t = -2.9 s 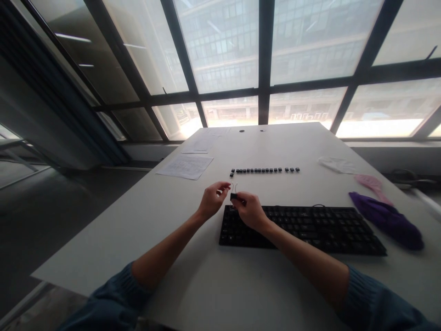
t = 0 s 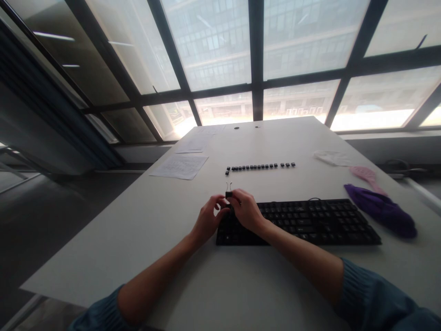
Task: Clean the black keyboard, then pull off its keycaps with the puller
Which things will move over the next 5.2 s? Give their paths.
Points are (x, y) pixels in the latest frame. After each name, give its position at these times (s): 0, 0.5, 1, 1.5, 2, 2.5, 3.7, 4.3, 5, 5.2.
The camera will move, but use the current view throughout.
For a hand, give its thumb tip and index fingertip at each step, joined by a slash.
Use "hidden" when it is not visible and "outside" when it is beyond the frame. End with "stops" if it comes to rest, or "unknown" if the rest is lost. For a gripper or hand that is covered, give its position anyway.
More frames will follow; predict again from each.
black wire keycap puller: (229, 194) (235, 187) (235, 187) (234, 189) (236, 187) (235, 193) (231, 200) (232, 201) (230, 203) (232, 200)
black keycap: hidden (220, 195) (229, 170) stops
left hand: (227, 208)/(225, 201) (221, 198)/(222, 193) (229, 172)/(230, 168) (231, 173)/(232, 172) (230, 173)/(231, 170) (225, 191)/(230, 189) (231, 210)/(234, 211) stops
right hand: (230, 197)/(232, 205) (233, 192)/(235, 197) (233, 192)/(235, 198) (233, 194)/(234, 199) (235, 191)/(235, 196) (236, 196)/(237, 203) (233, 205)/(237, 212) (234, 204)/(237, 213) (233, 205)/(235, 215) (234, 203)/(238, 212)

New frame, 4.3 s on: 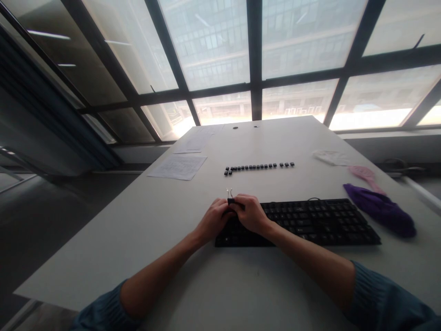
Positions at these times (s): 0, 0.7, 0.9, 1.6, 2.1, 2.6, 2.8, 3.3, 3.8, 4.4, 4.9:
black wire keycap puller: (231, 201) (229, 204) (231, 200) (238, 191) (241, 188) (239, 188) (239, 189) (242, 187) (241, 191) (240, 192) (236, 200)
black keycap: hidden hidden hidden (233, 206) (230, 173) (234, 170) stops
left hand: (233, 212)/(236, 212) (233, 210)/(235, 212) (233, 210)/(235, 209) (233, 210)/(234, 207) (229, 176)/(229, 172) (233, 172)/(234, 170) (233, 172)/(234, 170) (230, 168)/(230, 165) (233, 199)/(237, 198) (234, 204)/(236, 205) (229, 202)/(234, 203)
right hand: (233, 204)/(236, 213) (232, 206)/(234, 216) (233, 203)/(237, 213) (236, 195)/(239, 202) (238, 192)/(239, 199) (238, 193)/(238, 199) (238, 194)/(238, 199) (240, 190)/(240, 196) (242, 194)/(240, 200) (240, 197)/(241, 203) (238, 204)/(243, 212)

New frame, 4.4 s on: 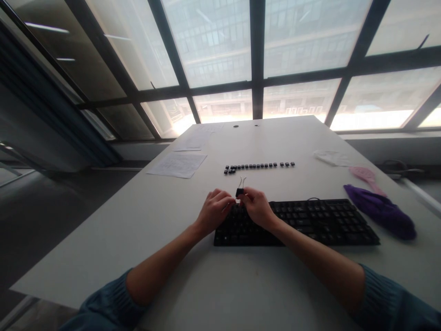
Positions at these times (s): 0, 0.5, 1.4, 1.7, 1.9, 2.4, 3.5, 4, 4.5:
black wire keycap puller: (240, 191) (235, 199) (236, 200) (237, 200) (237, 200) (238, 196) (246, 188) stops
left hand: (233, 204)/(235, 205) (228, 201)/(233, 202) (239, 212)/(241, 212) (238, 210)/(241, 210) (238, 210)/(241, 209) (236, 206)/(238, 206) (235, 175)/(235, 173) (238, 172)/(238, 171) (235, 170)/(236, 166)
right hand: (240, 196)/(240, 203) (238, 203)/(243, 211) (238, 204)/(244, 210) (239, 204)/(244, 211) (239, 203)/(243, 210) (239, 200)/(242, 207) (243, 191)/(245, 197) stops

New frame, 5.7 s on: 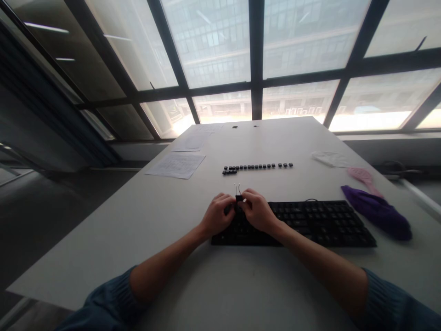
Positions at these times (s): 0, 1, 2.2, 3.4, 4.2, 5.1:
black wire keycap puller: (239, 198) (241, 196) (249, 187) (251, 186) (248, 193) (248, 195)
left hand: (234, 208)/(238, 208) (241, 208)/(243, 207) (241, 171)/(241, 171) (233, 175)/(236, 174) (241, 203)/(246, 203) (240, 207)/(245, 208)
right hand: (241, 204)/(244, 208) (243, 200)/(249, 208) (247, 192)/(248, 196) (251, 188)/(249, 192) (248, 196)/(249, 201) (249, 199)/(253, 206)

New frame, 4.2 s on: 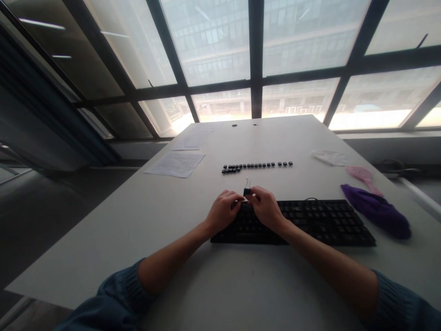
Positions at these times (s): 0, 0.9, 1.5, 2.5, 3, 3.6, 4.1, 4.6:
black wire keycap puller: (247, 192) (247, 194) (242, 201) (253, 188) (255, 186) (253, 187) (255, 185) (257, 184)
black keycap: hidden hidden hidden (248, 204) (239, 169) stops
left hand: (241, 202)/(245, 202) (239, 206)/(245, 207) (244, 210)/(247, 210) (246, 207)/(249, 203) (239, 170)/(239, 167) (243, 170)/(243, 170) (238, 168)/(239, 164) (245, 194)/(248, 193)
right hand: (247, 195)/(248, 201) (248, 198)/(253, 205) (245, 205)/(248, 209) (251, 192)/(253, 199) (253, 190)/(253, 195) (251, 191)/(252, 196) (252, 190)/(253, 194) (256, 188)/(253, 191)

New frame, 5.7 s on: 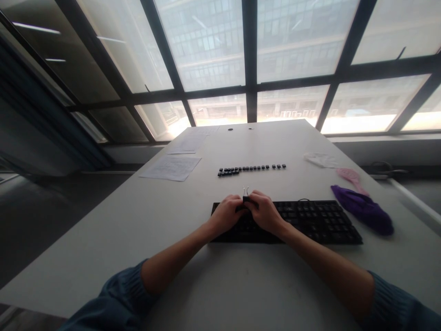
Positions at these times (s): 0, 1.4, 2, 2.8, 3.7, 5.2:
black wire keycap puller: (246, 199) (255, 188) (255, 188) (257, 186) (255, 194) (251, 200)
black keycap: hidden (250, 204) (241, 169) stops
left hand: (246, 210)/(248, 211) (248, 208)/(250, 204) (242, 170)/(242, 168) (237, 165)/(238, 163) (250, 203)/(254, 205) (245, 205)/(249, 208)
right hand: (247, 203)/(252, 210) (253, 192)/(254, 198) (253, 192)/(253, 197) (255, 189)/(254, 194) (256, 196)/(255, 201) (254, 203)/(255, 210)

